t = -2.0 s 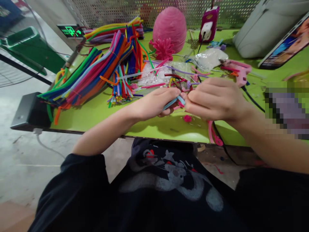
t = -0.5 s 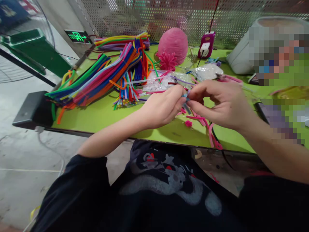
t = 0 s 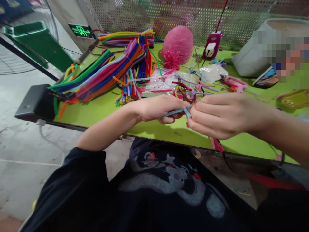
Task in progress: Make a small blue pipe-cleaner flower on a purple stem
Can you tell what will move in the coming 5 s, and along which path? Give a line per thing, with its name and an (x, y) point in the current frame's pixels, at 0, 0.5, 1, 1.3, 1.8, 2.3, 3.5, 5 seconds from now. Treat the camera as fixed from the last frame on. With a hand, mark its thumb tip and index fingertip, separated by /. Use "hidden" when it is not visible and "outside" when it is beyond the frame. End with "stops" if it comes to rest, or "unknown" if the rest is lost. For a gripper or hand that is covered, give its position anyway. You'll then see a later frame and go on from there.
light blue pipe-cleaner flower on purple stem: (185, 111) (188, 100) (191, 98) (193, 96) (192, 96) (196, 89) (194, 98) (193, 96)
left hand: (198, 109)/(174, 112) (202, 107)/(175, 109) (197, 98)/(181, 103) (199, 96)/(182, 101) (193, 100)/(190, 100) (195, 93)/(193, 96) (208, 103)/(188, 109) (200, 95)/(184, 108)
right hand: (187, 121)/(198, 121) (188, 102)/(192, 104) (190, 101)/(192, 100) (194, 96)/(198, 99) (195, 101)/(195, 103) (201, 89)/(199, 91) (197, 103)/(196, 104) (190, 109)/(202, 116)

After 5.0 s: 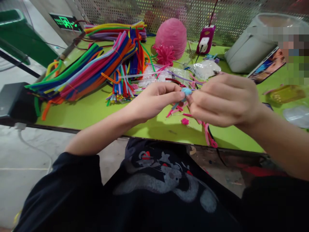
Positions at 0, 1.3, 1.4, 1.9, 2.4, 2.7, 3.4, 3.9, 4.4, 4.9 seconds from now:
light blue pipe-cleaner flower on purple stem: (186, 93) (182, 98) (182, 99) (181, 94) (182, 89) (183, 91) (190, 89) (185, 98) (186, 97) (187, 89)
left hand: (193, 92)/(178, 106) (183, 100)/(174, 109) (184, 103)/(172, 111) (186, 97)/(176, 103) (185, 94)/(189, 89) (183, 93)/(183, 90) (200, 100)/(187, 97) (189, 101)/(183, 103) (189, 99)/(182, 100) (202, 90)/(175, 102)
right hand: (184, 107)/(196, 113) (179, 110)/(187, 115) (178, 114)/(190, 117) (181, 100)/(178, 95) (181, 93)/(187, 93) (180, 92)/(188, 90) (192, 93)/(196, 92) (187, 101)/(188, 101) (190, 98)/(188, 103) (191, 95)/(187, 99)

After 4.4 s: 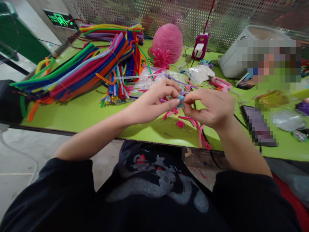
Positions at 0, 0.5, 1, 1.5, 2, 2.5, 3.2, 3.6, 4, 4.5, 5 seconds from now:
light blue pipe-cleaner flower on purple stem: (181, 101) (182, 92) (179, 100) (176, 98) (175, 94) (175, 102) (177, 106) (176, 104) (182, 83) (179, 94) (182, 101)
left hand: (183, 102)/(177, 102) (196, 94)/(170, 105) (192, 103)/(170, 113) (181, 100)/(160, 103) (186, 91)/(175, 94) (183, 107)/(174, 98) (188, 108)/(175, 99) (187, 104)/(174, 99) (190, 89)/(176, 97) (192, 91)/(173, 101) (196, 110)/(179, 107)
right hand: (185, 101)/(183, 106) (186, 99)/(182, 102) (182, 108)/(178, 109) (166, 122)/(187, 118) (180, 98)/(178, 98) (175, 103)/(179, 100) (179, 109)/(182, 108) (179, 109)/(172, 111) (177, 103)/(173, 93) (186, 92)/(181, 97) (181, 99)/(184, 103)

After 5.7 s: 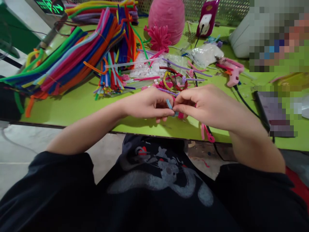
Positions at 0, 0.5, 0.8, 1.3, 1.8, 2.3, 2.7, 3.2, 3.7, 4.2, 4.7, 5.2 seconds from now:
light blue pipe-cleaner flower on purple stem: (173, 110) (173, 81) (175, 90) (176, 91) (175, 94) (173, 109) (175, 92) (174, 91) (169, 90) (170, 97) (166, 99) (170, 70)
left hand: (179, 120)/(171, 117) (183, 88)/(165, 88) (184, 101)/(169, 100) (189, 89)/(174, 94) (189, 101)/(166, 104) (184, 113)/(168, 116) (188, 99)/(166, 100) (191, 92)/(165, 100) (170, 91)/(160, 100) (188, 105)/(165, 107) (186, 98)/(160, 106) (182, 78)/(162, 89)
right hand: (173, 106)/(177, 111) (177, 84)/(174, 88) (181, 94)/(178, 98) (187, 87)/(184, 97) (179, 94)/(178, 98) (175, 131)/(188, 129) (184, 93)/(182, 95) (178, 94)/(181, 93) (173, 95)/(177, 94) (180, 95)/(181, 106) (176, 116)/(174, 114) (184, 73)/(178, 76)

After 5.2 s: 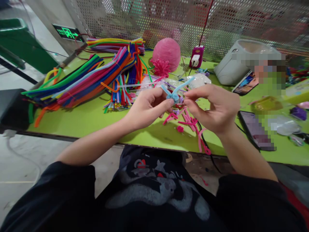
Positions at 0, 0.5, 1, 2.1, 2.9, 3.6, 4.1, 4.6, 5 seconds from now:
light blue pipe-cleaner flower on purple stem: (175, 97) (175, 101) (176, 115) (175, 106) (176, 101) (174, 108) (174, 106) (177, 105) (179, 105)
left hand: (184, 104)/(167, 109) (181, 102)/(169, 110) (182, 123)/(170, 122) (179, 110)/(166, 115) (181, 103)/(165, 109) (177, 112)/(168, 113) (179, 108)/(166, 109) (179, 104)/(169, 114) (181, 102)/(168, 113)
right hand: (185, 99)/(181, 101) (181, 104)/(180, 108) (178, 115)/(183, 117) (176, 112)/(180, 112) (180, 105)/(180, 106) (179, 110)/(177, 116) (176, 109)/(175, 113) (178, 104)/(178, 109) (178, 104)/(184, 109)

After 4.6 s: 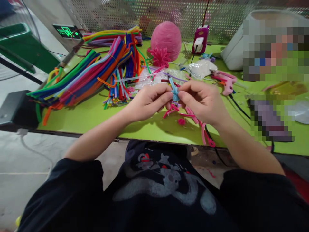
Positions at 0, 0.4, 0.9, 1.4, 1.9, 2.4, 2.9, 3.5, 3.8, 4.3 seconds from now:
light blue pipe-cleaner flower on purple stem: (175, 95) (177, 94) (176, 95) (176, 98) (175, 104) (178, 96) (177, 104) (179, 105) (180, 103) (180, 97)
left hand: (177, 94)/(167, 106) (178, 91)/(166, 104) (175, 95)/(166, 105) (177, 102)/(168, 110) (175, 108)/(185, 93) (177, 99)/(175, 100) (177, 109)/(174, 107) (178, 106)/(180, 104) (175, 102)/(176, 102) (173, 100)/(174, 96)
right hand: (176, 94)/(177, 100) (176, 94)/(184, 99) (179, 90)/(182, 100) (178, 96)/(177, 101) (180, 98)/(178, 102) (178, 97)/(179, 102) (172, 108)/(180, 108) (175, 108)/(184, 109) (173, 101)/(183, 106) (177, 102)/(175, 97)

